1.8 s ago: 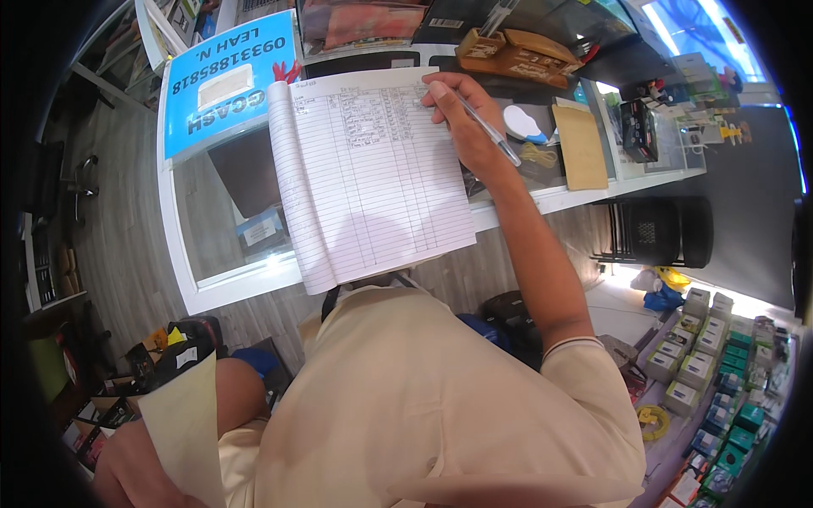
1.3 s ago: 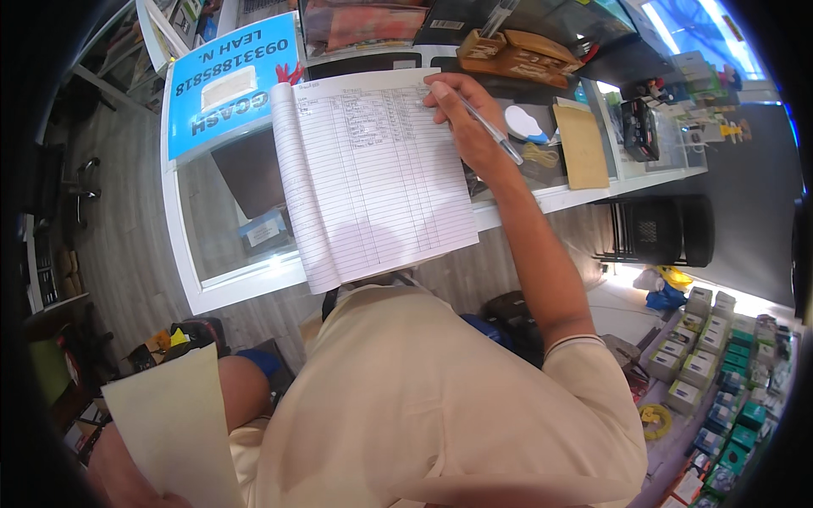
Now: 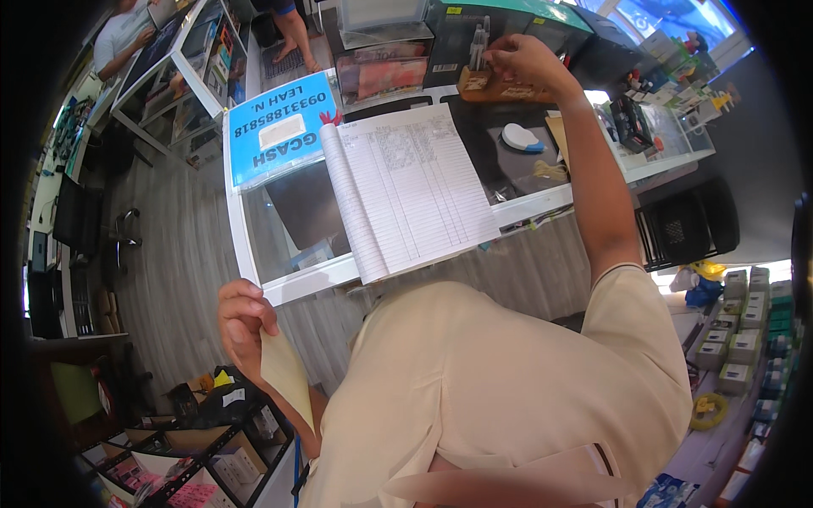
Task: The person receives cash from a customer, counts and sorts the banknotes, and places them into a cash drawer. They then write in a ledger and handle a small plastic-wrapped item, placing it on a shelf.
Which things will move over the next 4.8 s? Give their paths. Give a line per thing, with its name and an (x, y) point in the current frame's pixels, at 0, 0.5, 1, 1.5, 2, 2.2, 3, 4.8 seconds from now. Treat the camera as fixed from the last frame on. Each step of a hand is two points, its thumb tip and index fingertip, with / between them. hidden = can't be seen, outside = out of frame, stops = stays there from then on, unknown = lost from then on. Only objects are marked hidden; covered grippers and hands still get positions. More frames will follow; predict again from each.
yellow job order slip: (286, 375) (376, 332) (470, 241) (543, 220) (534, 233) (521, 238) (432, 227) (518, 260)
left hand: (229, 327)/(259, 308) (313, 243)/(319, 238) (453, 217)/(440, 215) (544, 224)/(529, 202) (550, 232)/(548, 203) (542, 231)/(543, 217) (417, 192)/(424, 158) (506, 241)/(483, 204)
right hand: (488, 57)/(492, 57) (453, 257)/(422, 211) (486, 234)/(453, 235) (547, 218)/(523, 222) (521, 240)/(507, 242) (507, 244)/(496, 238) (439, 235)/(420, 250) (515, 227)/(501, 242)

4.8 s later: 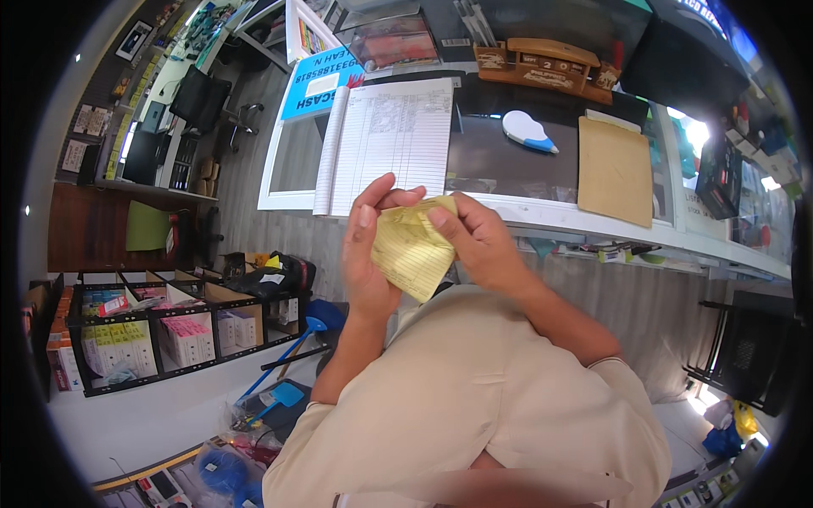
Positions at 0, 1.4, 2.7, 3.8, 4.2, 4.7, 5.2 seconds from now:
yellow job order slip: (414, 244) (177, 248) hidden hidden hidden hidden hidden
left hand: (366, 211)/(389, 175) (169, 267)/(167, 258) (182, 86)/(193, 77) (199, 59)/(204, 58) (212, 65)/(216, 66) (229, 100)/(233, 105) (233, 61)/(238, 63)
right hand: (435, 211)/(430, 224) (176, 229)/(182, 234) (205, 69)/(207, 71) (215, 27)/(214, 31) (211, 14)/(212, 12) (229, 76)/(233, 78) (260, 25)/(268, 29)

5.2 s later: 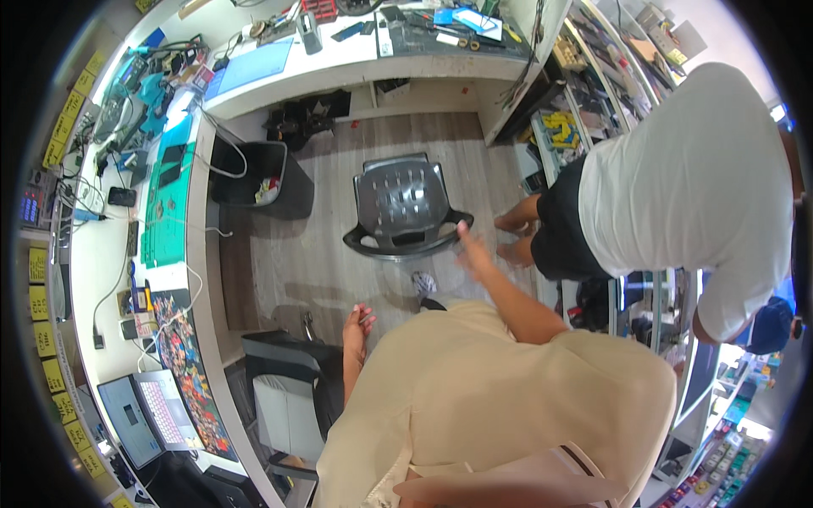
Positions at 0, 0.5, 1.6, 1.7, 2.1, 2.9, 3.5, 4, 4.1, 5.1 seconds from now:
black plastic chair: (404, 206) (440, 162) (484, 122) stops
large blue and white package: (475, 22) (475, 22) (475, 22) (475, 22) (475, 23) (477, 61) (412, 39) (393, 58) (393, 59) (380, 63)
small blue packet: (443, 18) (443, 18) (443, 18) (444, 16) (445, 16) (441, 12) (391, 14) (373, 31) (372, 32) (366, 47)
white box tray: hidden hidden (491, 19) (491, 19) (491, 19) (491, 19) (491, 19) (489, 31) (499, 33) (399, 61)
left hand: (355, 306)/(364, 305) (345, 265)/(349, 270) (440, 29)/(427, 28) (452, 28)/(434, 19) (450, 32)/(444, 21) (438, 15)/(434, 16) (411, 32)/(407, 42) (392, 49)/(387, 61) (391, 50)/(387, 62) (388, 65)/(384, 77)
right hand: (454, 223)/(457, 228) (508, 168)/(507, 170) (507, 39)/(512, 40) (488, 32)/(500, 27) (491, 27)/(499, 29) (496, 73)/(494, 78) (490, 45)/(489, 49) (503, 44)/(508, 46) (515, 45)/(518, 47) (477, 49)/(506, 42)

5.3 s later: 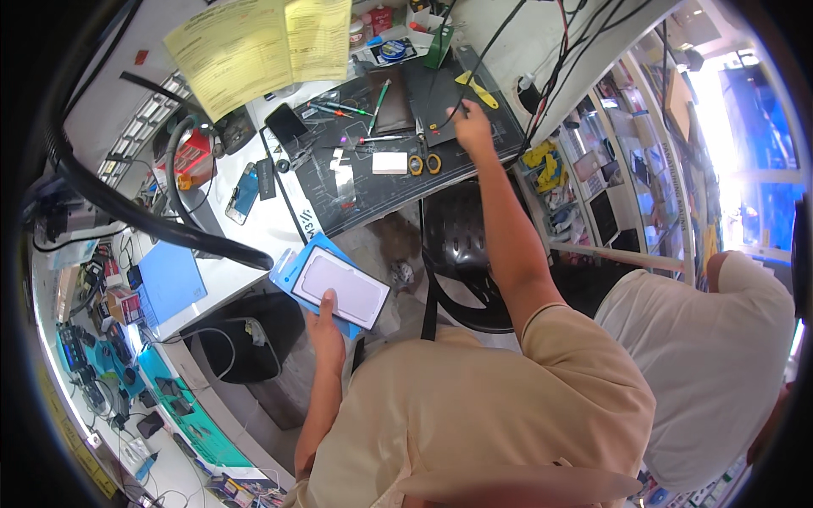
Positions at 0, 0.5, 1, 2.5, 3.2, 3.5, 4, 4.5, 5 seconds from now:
large blue and white package: (314, 269) (335, 272) (253, 353) hidden hidden hidden hidden hidden hidden
small blue packet: (283, 267) (300, 267) (234, 353) hidden hidden hidden hidden hidden hidden
white box tray: (340, 288) (347, 297) (271, 376) hidden hidden hidden hidden hidden hidden
flat black box: (442, 108) (399, 284) (217, 419) hidden hidden hidden hidden hidden hidden
clear plastic case: hidden hidden hidden hidden (330, 287) (303, 327) (322, 269) (320, 280) (328, 292)
clear plastic bag: hidden hidden hidden hidden hidden hidden (334, 151) (332, 233) (342, 239)
left hand: (328, 292)/(328, 285) (337, 294)/(347, 285) (266, 353)/(276, 338) (335, 310)/(337, 306) (316, 252)/(338, 270) (278, 298)/(315, 310) (314, 212)/(334, 213) (311, 225)/(326, 227) (320, 223)/(330, 222)
right hand: (446, 112)/(466, 102) (468, 239)/(455, 238) (309, 321)/(312, 309) (496, 110)/(495, 115) (348, 183)/(345, 178) (321, 87)/(325, 72) (345, 133)/(343, 133) (350, 73)/(354, 57) (339, 192)/(339, 194)

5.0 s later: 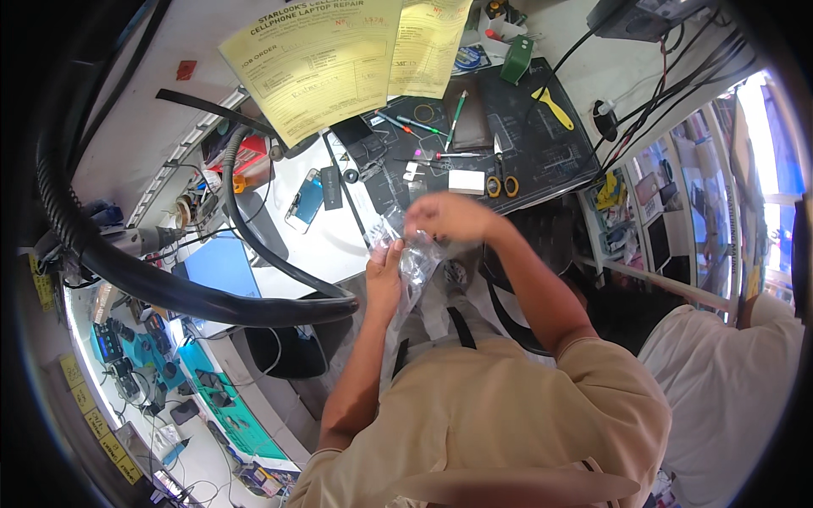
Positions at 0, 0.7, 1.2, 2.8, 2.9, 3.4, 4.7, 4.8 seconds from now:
clear plastic case: (396, 311) (412, 316) (415, 318) (417, 334) (417, 335) (404, 333) stops
clear plastic bag: (413, 258) (417, 274) (418, 273) (410, 293) (410, 294) (401, 292) stops
small clear plastic film: (417, 190) (417, 190) (417, 190) (423, 195) (424, 159) hidden hidden hidden
left hand: (392, 242)/(401, 238) (404, 266)/(410, 266) (401, 266)/(407, 266) (391, 285)/(400, 282) stops
right hand: (415, 211)/(413, 212) (449, 96)/(460, 90) (443, 99)/(449, 105) (421, 185)/(425, 179) (431, 145)/(432, 147) (510, 139)/(512, 157) (563, 163)/(567, 163) (565, 162)/(568, 161)

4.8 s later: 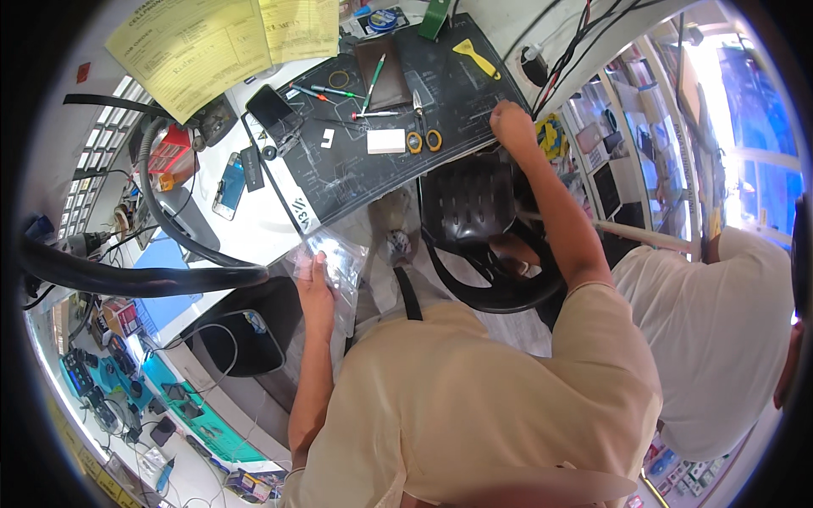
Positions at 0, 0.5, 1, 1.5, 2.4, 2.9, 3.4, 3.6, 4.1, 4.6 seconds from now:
clear plastic case: (340, 311) (345, 311) (355, 306) (309, 372) (273, 367) (288, 388) (281, 377) (278, 373) (272, 374) (266, 363)
clear plastic bag: (334, 259) (336, 261) (326, 272) (286, 344) (245, 345) hidden hidden hidden hidden hidden
black phone battery: (252, 169) (252, 169) hidden hidden hidden hidden hidden (260, 162) (231, 185) (225, 185)
left hand: (317, 255)/(326, 253) (320, 255)/(328, 258) (310, 268)/(322, 267) (275, 351)/(290, 346) (255, 369)/(264, 363) (266, 374)/(274, 363) (258, 361)/(265, 351) (256, 355)/(264, 346) (248, 356)/(256, 346) (243, 342)/(255, 333)
right hand: (495, 114)/(499, 113) (493, 119)/(496, 117) (497, 117)/(501, 115) (303, 274)/(306, 272) (234, 332)/(238, 334) (248, 160)/(259, 153) (264, 164)/(273, 117) (258, 160)/(269, 126) (238, 166)/(245, 156) (268, 261)/(289, 263)

